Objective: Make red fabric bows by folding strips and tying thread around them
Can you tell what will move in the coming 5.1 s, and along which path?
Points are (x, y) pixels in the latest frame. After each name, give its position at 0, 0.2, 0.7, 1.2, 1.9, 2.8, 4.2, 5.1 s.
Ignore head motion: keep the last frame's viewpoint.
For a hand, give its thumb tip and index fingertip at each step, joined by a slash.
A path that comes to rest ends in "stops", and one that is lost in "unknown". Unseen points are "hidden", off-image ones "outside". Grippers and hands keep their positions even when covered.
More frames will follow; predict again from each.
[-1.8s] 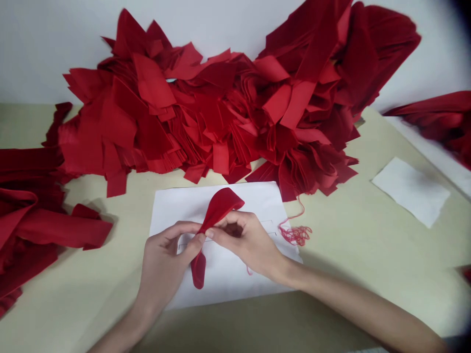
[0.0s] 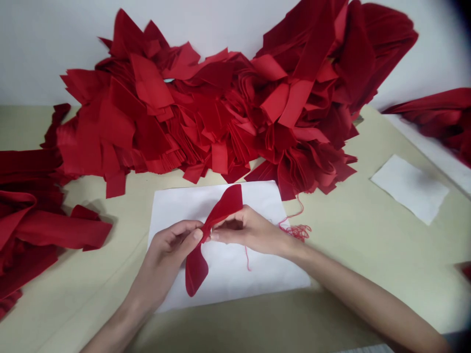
red fabric bow: (205, 231) (211, 243) (196, 255) (198, 229) (209, 243) (217, 267) (208, 233) (206, 234)
short piece of pink thread: (247, 253) (246, 252) (223, 247) (203, 242) (210, 244) hidden (207, 248) hidden
left hand: (202, 229)/(208, 224) (208, 240)/(215, 241) (210, 247)/(214, 254) (199, 228)/(199, 234) (208, 245)/(210, 252) (211, 259)/(215, 270) (202, 235)/(202, 237) (202, 234)/(203, 237)
right hand: (210, 237)/(209, 239) (216, 236)/(217, 243) (218, 245)/(217, 255) (219, 250)/(212, 255) (218, 245)/(215, 255) (216, 250)/(214, 259) (221, 276)/(213, 264) (225, 259)/(221, 269)

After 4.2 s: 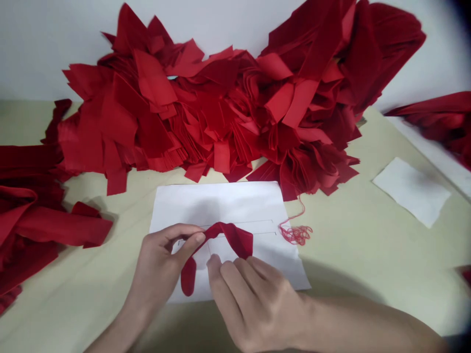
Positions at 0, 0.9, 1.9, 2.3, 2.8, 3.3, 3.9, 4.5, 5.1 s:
red fabric bow: (210, 232) (208, 233) (199, 228) (204, 232) (217, 286) (207, 249) (208, 240) (219, 241) (230, 229)
short piece of pink thread: (209, 247) hidden (208, 234) (210, 236) hidden hidden hidden hidden hidden
left hand: (204, 234)/(203, 236) (204, 233)/(205, 236) (197, 226)/(198, 225) (202, 228)/(203, 226) (213, 279)/(211, 282) (203, 247)/(204, 252) (208, 234)/(199, 240) (209, 246)/(207, 243) (201, 236)/(197, 230)
right hand: (223, 276)/(215, 264) (227, 259)/(223, 269) (215, 277)/(229, 281) (212, 238)/(211, 244) (216, 276)/(216, 279) (232, 262)/(220, 255) (217, 266)/(211, 251) (221, 243)/(217, 226) (238, 224)/(233, 228)

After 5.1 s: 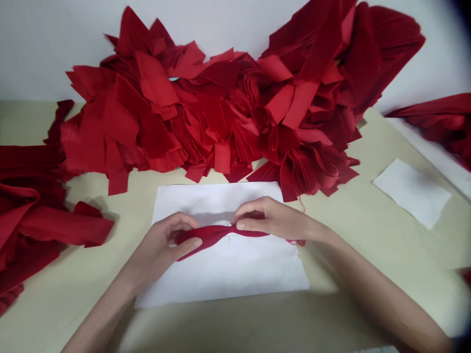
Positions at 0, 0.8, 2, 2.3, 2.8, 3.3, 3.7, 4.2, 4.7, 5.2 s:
red fabric bow: (230, 229) (227, 219) (229, 215) stops
left hand: (201, 236)/(197, 230) (190, 224)/(185, 211) (187, 217)/(178, 203) (183, 215)/(175, 202) (185, 216)/(179, 203) (183, 215)/(177, 204) (181, 213)/(176, 202) (170, 211)/(173, 201) (169, 213)/(172, 201) (165, 210)/(172, 200)
right hand: (238, 224)/(233, 228) (260, 215)/(257, 208) (272, 204)/(263, 196) (268, 209)/(267, 198) (269, 207)/(269, 195) (266, 208)/(267, 198) (266, 206)/(266, 197) (231, 215)/(226, 213) (231, 217)/(226, 217) (280, 176)/(266, 179)

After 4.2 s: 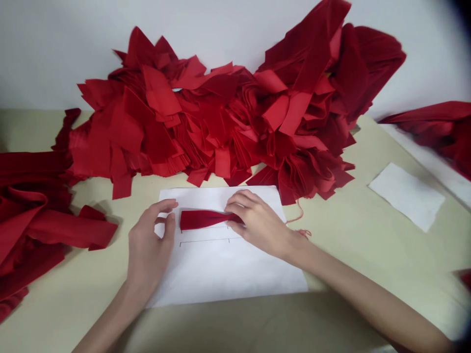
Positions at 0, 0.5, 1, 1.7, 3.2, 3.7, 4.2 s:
red fabric bow: (227, 218) (227, 219) (228, 217) (226, 218) (368, 214) stops
red fabric strip: hidden hidden hidden hidden outside (41, 252) (109, 276)
right hand: (231, 218)/(227, 216) (231, 220)/(227, 220) (277, 180)/(264, 183) (229, 219)/(224, 214) (345, 216)/(332, 200) (287, 234)/(273, 223) (215, 274)/(207, 202)

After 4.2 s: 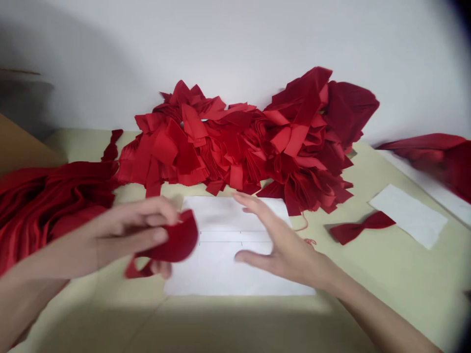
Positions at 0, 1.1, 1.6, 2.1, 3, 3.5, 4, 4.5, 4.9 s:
red fabric strip: (171, 243) (263, 263) (273, 283) (260, 283) (226, 225) (246, 221) stops
left hand: (157, 246)/(165, 231) (235, 267)/(248, 267) (277, 285)/(265, 270) (237, 226)/(246, 228) (177, 217)/(170, 212) (189, 214)/(193, 207) (210, 222)/(215, 205) (212, 222)/(215, 202) (209, 227)/(213, 202)
right hand: (238, 255)/(234, 200) (274, 294)/(258, 300) (261, 320)/(248, 317) unknown

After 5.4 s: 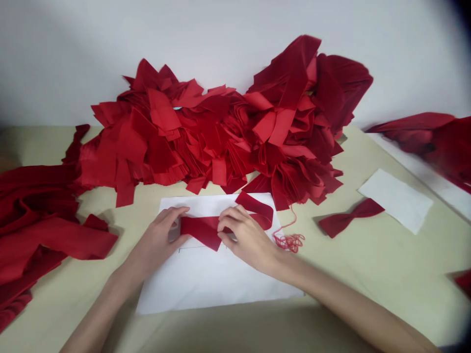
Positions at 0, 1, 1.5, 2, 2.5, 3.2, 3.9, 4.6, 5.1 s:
right hand: (221, 232)/(219, 234) (223, 215)/(225, 216) (223, 210)/(223, 211) (239, 223)/(228, 216) (234, 227)/(221, 214) (226, 234)/(217, 215) (224, 228)/(216, 217) (227, 227)/(215, 215) (227, 226)/(216, 216)

